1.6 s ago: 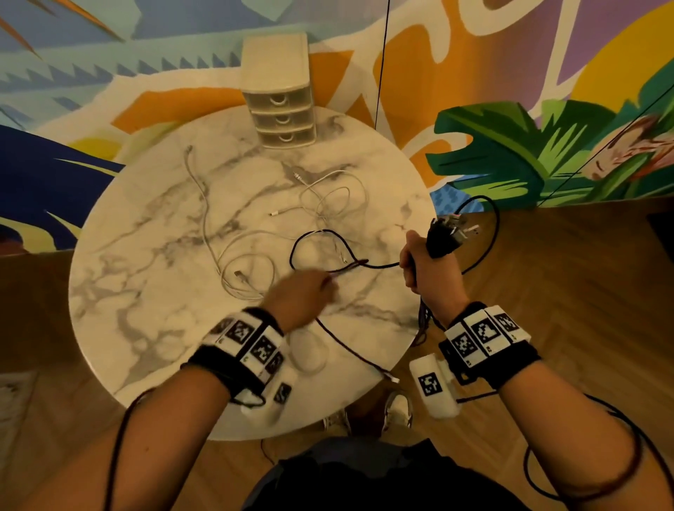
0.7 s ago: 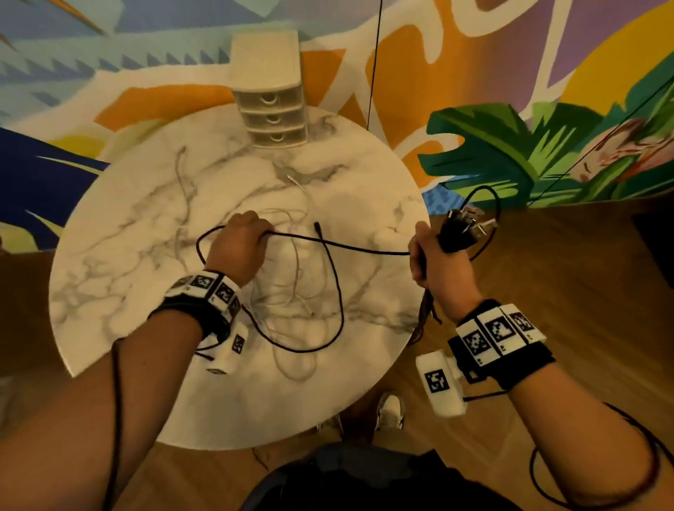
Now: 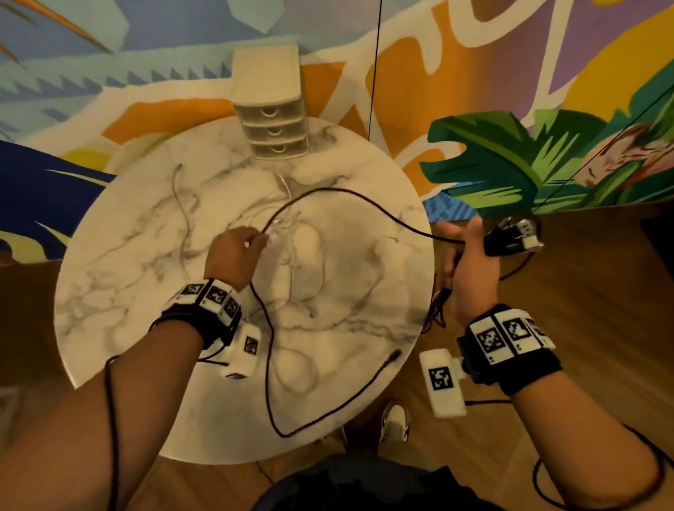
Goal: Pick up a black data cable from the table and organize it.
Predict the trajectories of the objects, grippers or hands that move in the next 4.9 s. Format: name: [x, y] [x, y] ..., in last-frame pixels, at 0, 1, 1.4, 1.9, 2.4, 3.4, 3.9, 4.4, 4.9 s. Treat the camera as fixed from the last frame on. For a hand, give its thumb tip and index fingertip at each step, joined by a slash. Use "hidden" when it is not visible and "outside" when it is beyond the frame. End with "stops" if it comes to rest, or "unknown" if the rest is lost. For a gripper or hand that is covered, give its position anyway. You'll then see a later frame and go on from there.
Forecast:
bundle of data cables: [497, 244] [457, 204] [448, 209] [510, 205] [395, 216] [488, 200] [505, 209] [580, 233] [629, 308]
black data cable: [290, 205] [264, 241] [272, 241] [313, 217] [349, 234] [335, 242] [360, 243] [385, 244] [541, 194]
left hand: [264, 234]/[264, 243] [225, 270]/[221, 266] [252, 265]/[249, 249] [272, 222]/[274, 230] [348, 229]/[337, 235] [230, 321]/[244, 318] [305, 267]/[306, 248] [289, 280]/[286, 291] [449, 174]/[445, 199]
right hand: [476, 218]/[436, 229] [430, 185]/[414, 207] [419, 190]/[405, 214] [483, 178]/[450, 196] [363, 204]/[340, 229] [457, 179]/[434, 204] [465, 188]/[453, 216] [539, 203]/[519, 231] [594, 284]/[560, 307]

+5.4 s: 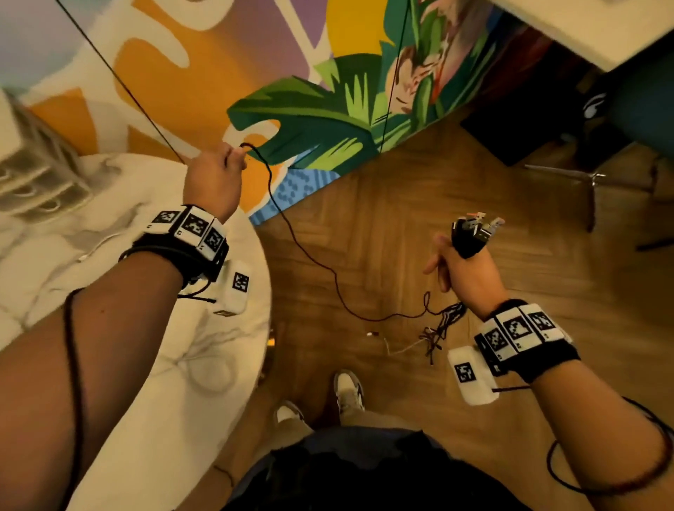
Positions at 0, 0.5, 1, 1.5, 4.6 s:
bundle of data cables: [468, 240] [467, 219] [397, 79] [362, 110] [299, 256]
black data cable: [311, 259] [380, 320] hidden hidden hidden
left hand: [239, 148]/[242, 168] [381, 276]/[382, 245] [418, 147]/[386, 166] [331, 87]/[310, 120] [309, 237]/[294, 233]
right hand: [437, 231]/[428, 269] [431, 207]/[418, 244] [344, 231]/[356, 244] [349, 267]/[359, 286] [258, 258]/[268, 265]

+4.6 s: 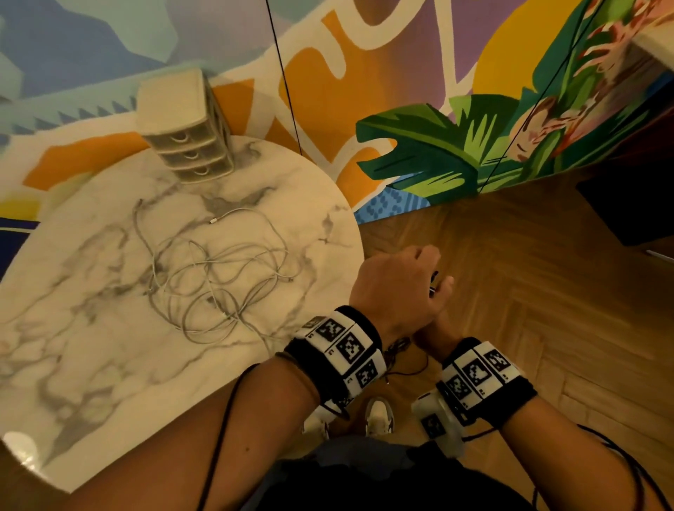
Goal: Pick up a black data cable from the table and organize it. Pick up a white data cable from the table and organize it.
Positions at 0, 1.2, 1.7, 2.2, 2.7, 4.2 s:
bundle of data cables: [433, 287] [400, 265] [405, 305] [410, 298] [376, 311] [313, 313]
white data cable: [240, 316] [240, 316] [240, 316] [240, 316] [251, 338] [228, 289]
left hand: [452, 273]/[433, 263] [408, 272]/[400, 261] [423, 276]/[416, 272] [320, 274]/[311, 277] [278, 395]/[287, 373] [202, 273]/[199, 279]
right hand: [392, 276]/[395, 284] [366, 277]/[373, 269] [411, 281]/[394, 275] [376, 293]/[356, 315] [349, 318]/[335, 338] [306, 331]/[314, 343]

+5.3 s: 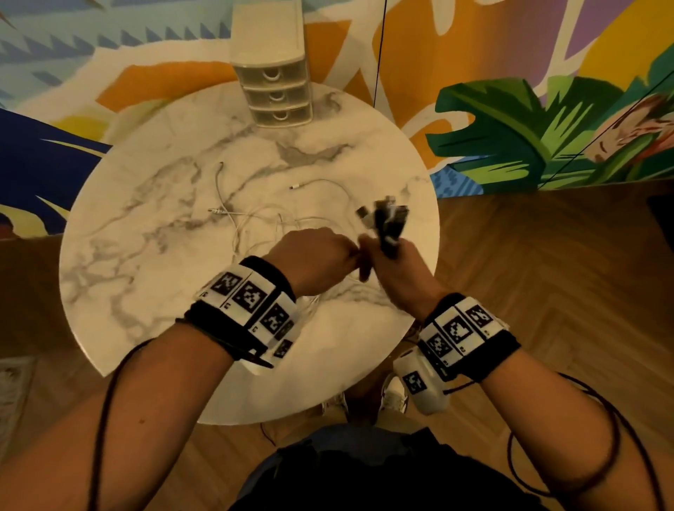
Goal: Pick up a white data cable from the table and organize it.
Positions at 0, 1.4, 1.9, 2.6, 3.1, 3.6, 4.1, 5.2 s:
bundle of data cables: [389, 234] [513, 253] [561, 232] [514, 235] [437, 257] [464, 229] [484, 238] outside
white data cable: [356, 258] [409, 295] [366, 203] [358, 250] [346, 301] [346, 260] [416, 302] outside
left hand: [365, 253]/[348, 270] [395, 310]/[409, 284] [286, 185]/[276, 205] [277, 263]/[281, 268] [306, 247]/[311, 250] [277, 254]/[282, 261] [396, 289]/[388, 259] outside
right hand: [363, 234]/[357, 265] [457, 234]/[448, 262] [521, 197]/[511, 236] [478, 217]/[437, 234] [400, 249]/[377, 282] [423, 220]/[392, 245] [447, 225]/[416, 252] outside/[638, 226]

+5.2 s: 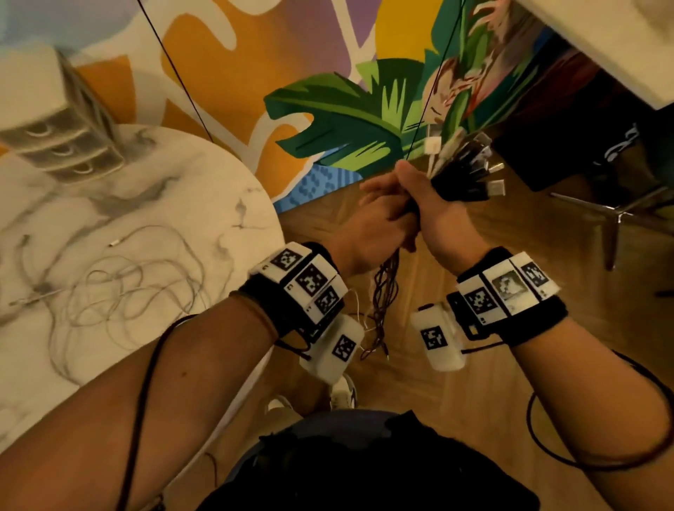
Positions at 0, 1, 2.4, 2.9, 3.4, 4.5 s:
bundle of data cables: [453, 183] [400, 121] [367, 216] [334, 247] [292, 276] [253, 289]
white data cable: [358, 311] [342, 201] hidden hidden hidden hidden
left hand: [417, 215]/[429, 222] [378, 92]/[340, 111] [361, 177]/[352, 166] [361, 249]/[336, 221] [298, 247]/[290, 247] [102, 313]/[105, 320]
right hand: [400, 164]/[369, 186] [380, 273]/[384, 282] [328, 205]/[324, 229] [296, 263]/[323, 258] [243, 274]/[244, 263] [218, 303]/[213, 332]

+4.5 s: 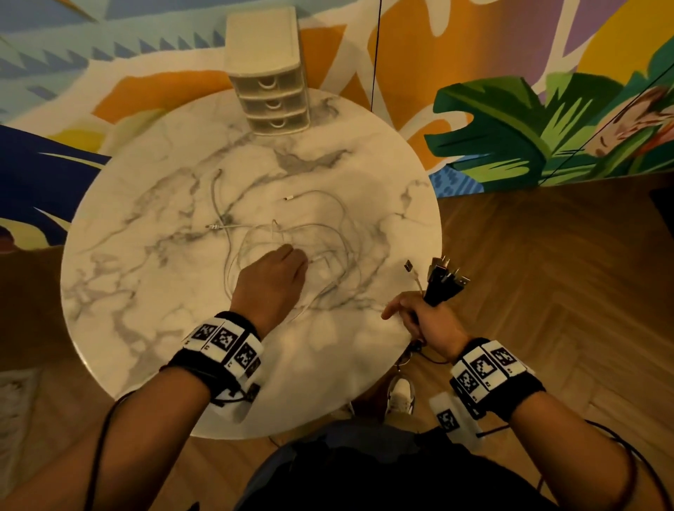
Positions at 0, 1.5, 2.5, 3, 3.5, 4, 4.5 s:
bundle of data cables: [439, 289] [472, 253] [518, 241] [427, 232] [433, 233] [473, 221] [499, 194]
white data cable: [284, 244] [375, 298] [328, 241] [364, 225] [354, 228] [316, 221] [397, 232]
left hand: [306, 265]/[301, 272] [394, 304]/[387, 313] [305, 257]/[305, 273] [370, 245]/[369, 252] [318, 202]/[334, 205] [263, 214]/[274, 223] [385, 250]/[392, 208]
right hand: [401, 290]/[385, 314] [426, 234]/[406, 273] [471, 222]/[471, 263] [390, 228]/[378, 256] [397, 245]/[404, 262] [432, 216]/[444, 240] [455, 184]/[472, 216]

